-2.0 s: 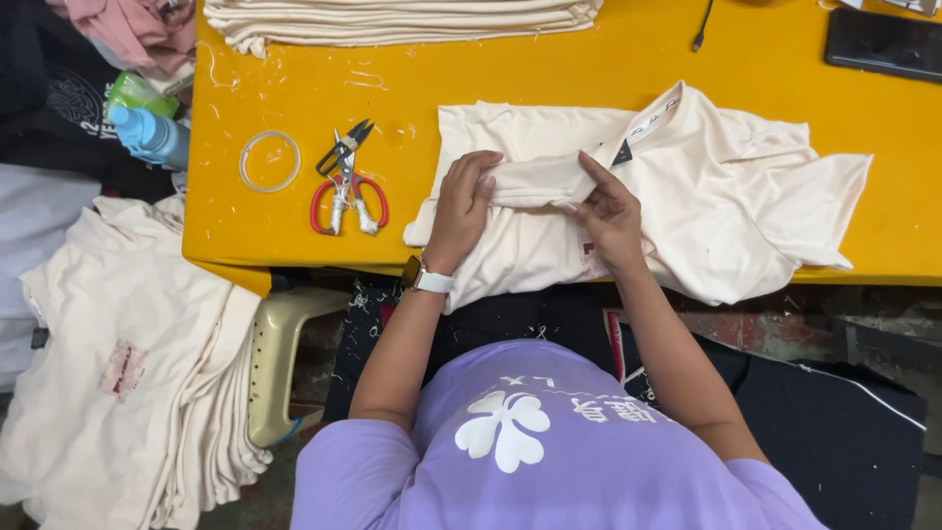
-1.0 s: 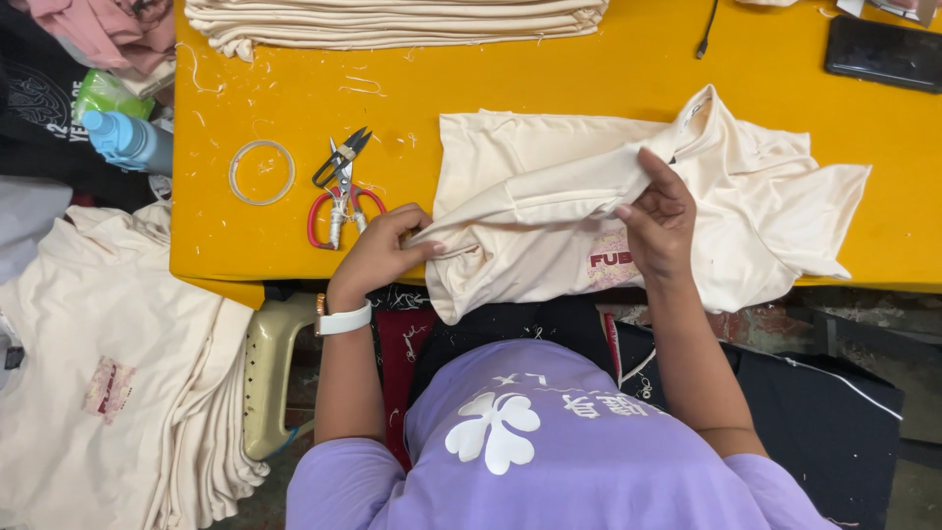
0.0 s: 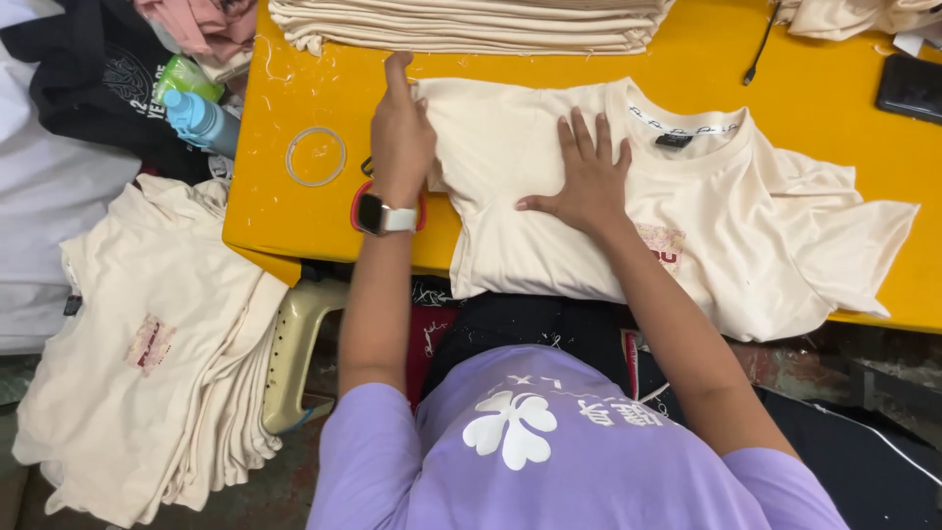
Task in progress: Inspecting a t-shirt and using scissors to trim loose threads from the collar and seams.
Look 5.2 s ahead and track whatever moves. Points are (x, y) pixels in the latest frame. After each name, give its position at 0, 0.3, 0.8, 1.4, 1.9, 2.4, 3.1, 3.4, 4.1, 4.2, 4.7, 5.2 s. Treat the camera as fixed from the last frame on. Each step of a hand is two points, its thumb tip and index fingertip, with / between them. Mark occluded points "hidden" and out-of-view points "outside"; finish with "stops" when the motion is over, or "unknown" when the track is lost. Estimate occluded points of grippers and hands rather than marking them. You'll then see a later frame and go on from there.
cream t-shirt: (648, 206) (681, 215) (684, 220) (691, 217) (692, 217) (694, 221) (699, 221) (694, 223) (697, 228) (698, 226) (697, 224) (693, 220)
left hand: (411, 111)/(410, 62) (587, 166)/(602, 128) (582, 156)/(582, 146) (595, 246)/(585, 209) (557, 270)/(560, 264) (548, 250)/(554, 241) (525, 243)/(531, 199) (534, 253)/(536, 207) (578, 278)/(573, 247) (574, 271)/(568, 243) (586, 334)/(613, 316) (590, 271)/(605, 238)
right hand: (516, 206)/(564, 119) (694, 154)/(712, 121) (623, 265)/(618, 267) (609, 225)/(613, 219) (659, 247)/(662, 245) (694, 250)/(654, 229) (727, 253)/(695, 225) (721, 248)/(679, 218) (777, 257)/(733, 296) (773, 257)/(728, 295) (693, 254)/(643, 230) (698, 226)/(717, 204)

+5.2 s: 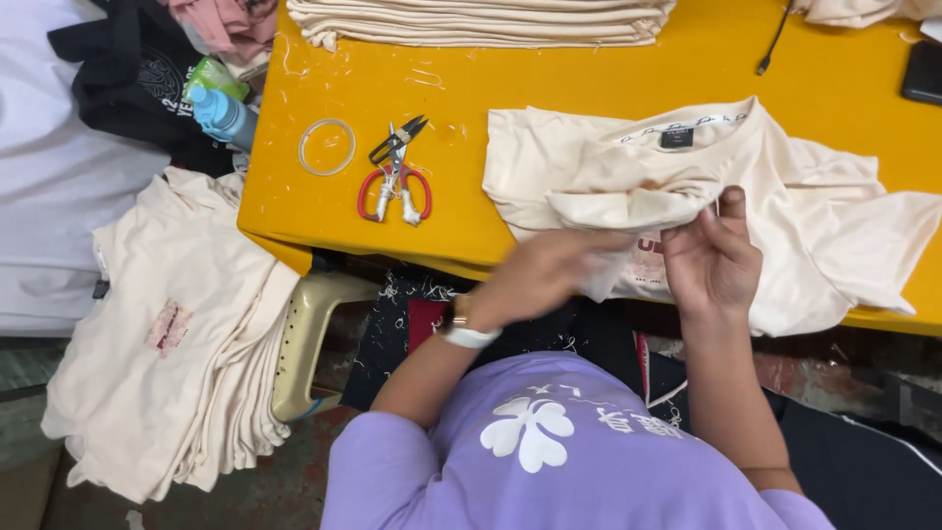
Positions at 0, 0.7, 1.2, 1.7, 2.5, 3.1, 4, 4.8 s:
red-handled scissors: (396, 174) (422, 194) (418, 223) (554, 261) (561, 260) stops
left hand: (592, 256)/(608, 223) (414, 224)/(400, 210) (422, 266)/(415, 230) (543, 294)/(553, 257) stops
right hand: (706, 215)/(726, 192) (611, 228)/(658, 170) (613, 217)/(640, 179) (605, 236)/(652, 184) (606, 234)/(651, 192) (614, 232)/(659, 180) (615, 234)/(662, 187) (620, 240)/(667, 189)

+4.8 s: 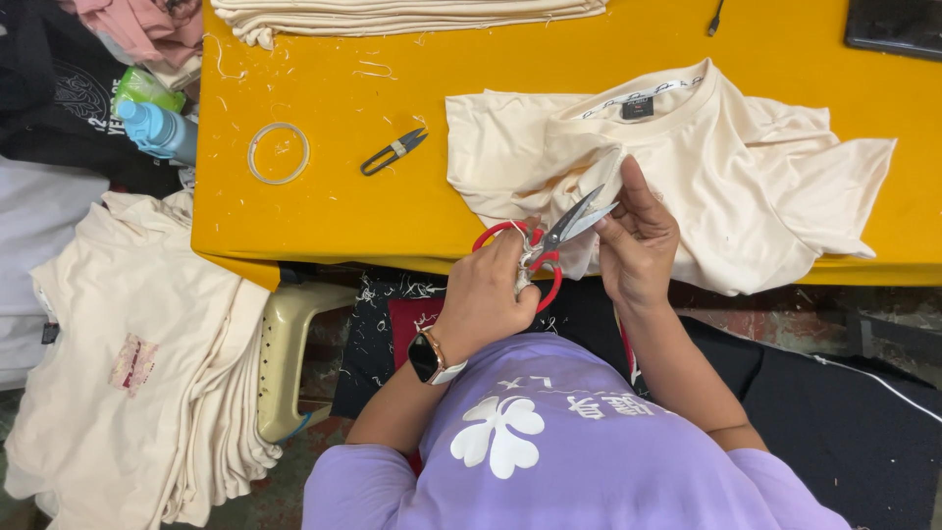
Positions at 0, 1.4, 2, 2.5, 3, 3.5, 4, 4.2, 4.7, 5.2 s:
red-handled scissors: (540, 247) (533, 242) (543, 246) (544, 250) (549, 252) (551, 252) (548, 244) (519, 224) (550, 257) (555, 254)
left hand: (525, 288)/(526, 247) (523, 283)/(529, 258) (527, 286)/(529, 247) (531, 290)/(531, 260) (533, 291)/(535, 263) (539, 292)/(539, 271) (545, 278)/(549, 247) (539, 252)/(538, 209) (536, 295)/(535, 272) (542, 294)/(539, 275)

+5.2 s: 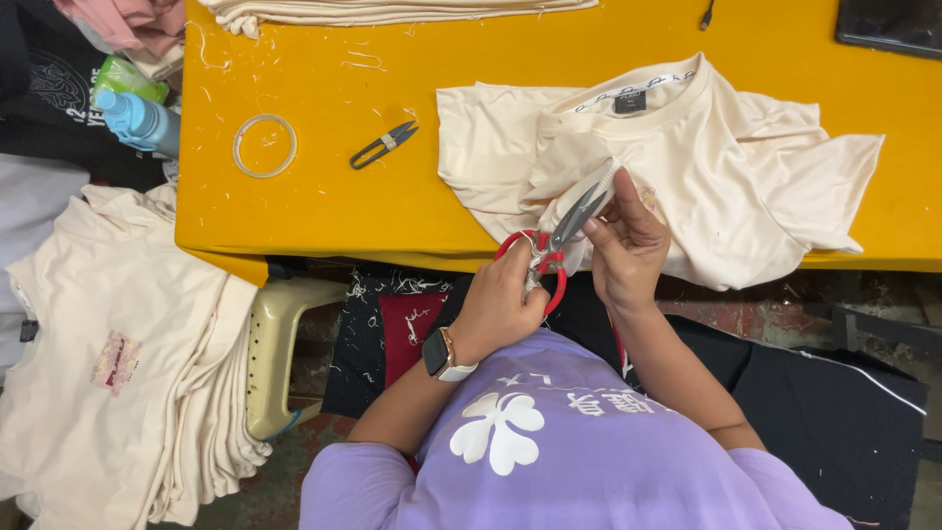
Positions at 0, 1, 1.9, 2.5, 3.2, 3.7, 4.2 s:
red-handled scissors: (548, 250) (530, 199) (504, 229) (507, 230) (532, 199) (560, 212) (530, 189)
left hand: (534, 290)/(532, 271) (550, 214)/(540, 193) (462, 251)/(491, 215) (470, 260)/(496, 218) (545, 229)/(543, 202) (549, 225)/(558, 209) (543, 215)/(544, 188)

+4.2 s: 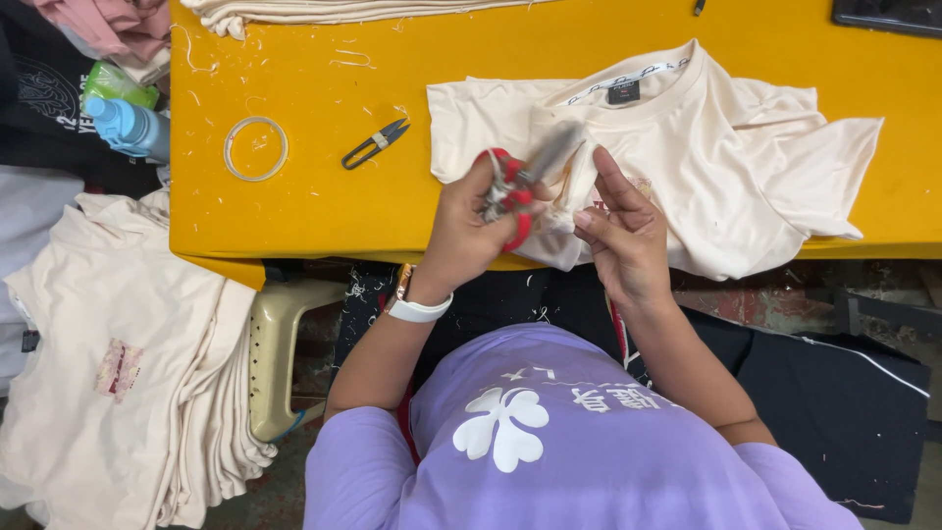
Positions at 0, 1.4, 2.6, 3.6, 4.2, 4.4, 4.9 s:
red-handled scissors: (521, 184) (486, 215) (528, 178) (495, 228) (506, 241) (504, 243) (477, 198)
left hand: (536, 210)/(535, 183) (443, 230)/(470, 202) (539, 199)/(533, 176) (494, 259)/(483, 233) (491, 275)/(491, 252) (494, 275)/(493, 253) (512, 226)/(498, 194)
right hand: (580, 219)/(601, 158) (574, 220)/(597, 158) (567, 209)/(595, 148) (561, 213)/(579, 175) (554, 219)/(584, 171) stops

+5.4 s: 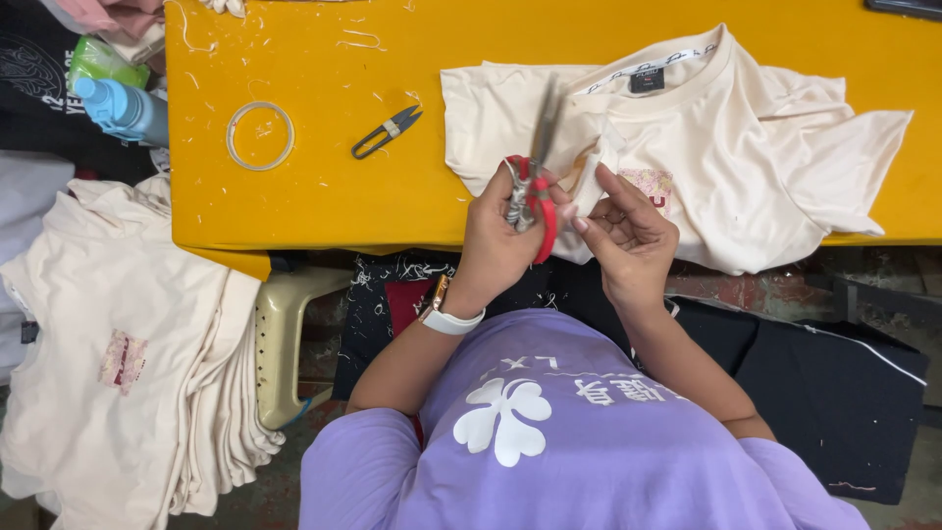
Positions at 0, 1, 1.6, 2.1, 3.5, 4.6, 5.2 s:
red-handled scissors: (533, 181) (532, 178) (505, 204) (523, 242) (541, 188) (532, 244) (530, 242)
left hand: (568, 205)/(555, 178) (561, 205)/(548, 176) (522, 230)/(510, 208) (514, 277)/(510, 257) (549, 209)/(543, 187) (522, 277)/(520, 257) (520, 276)/(518, 258)

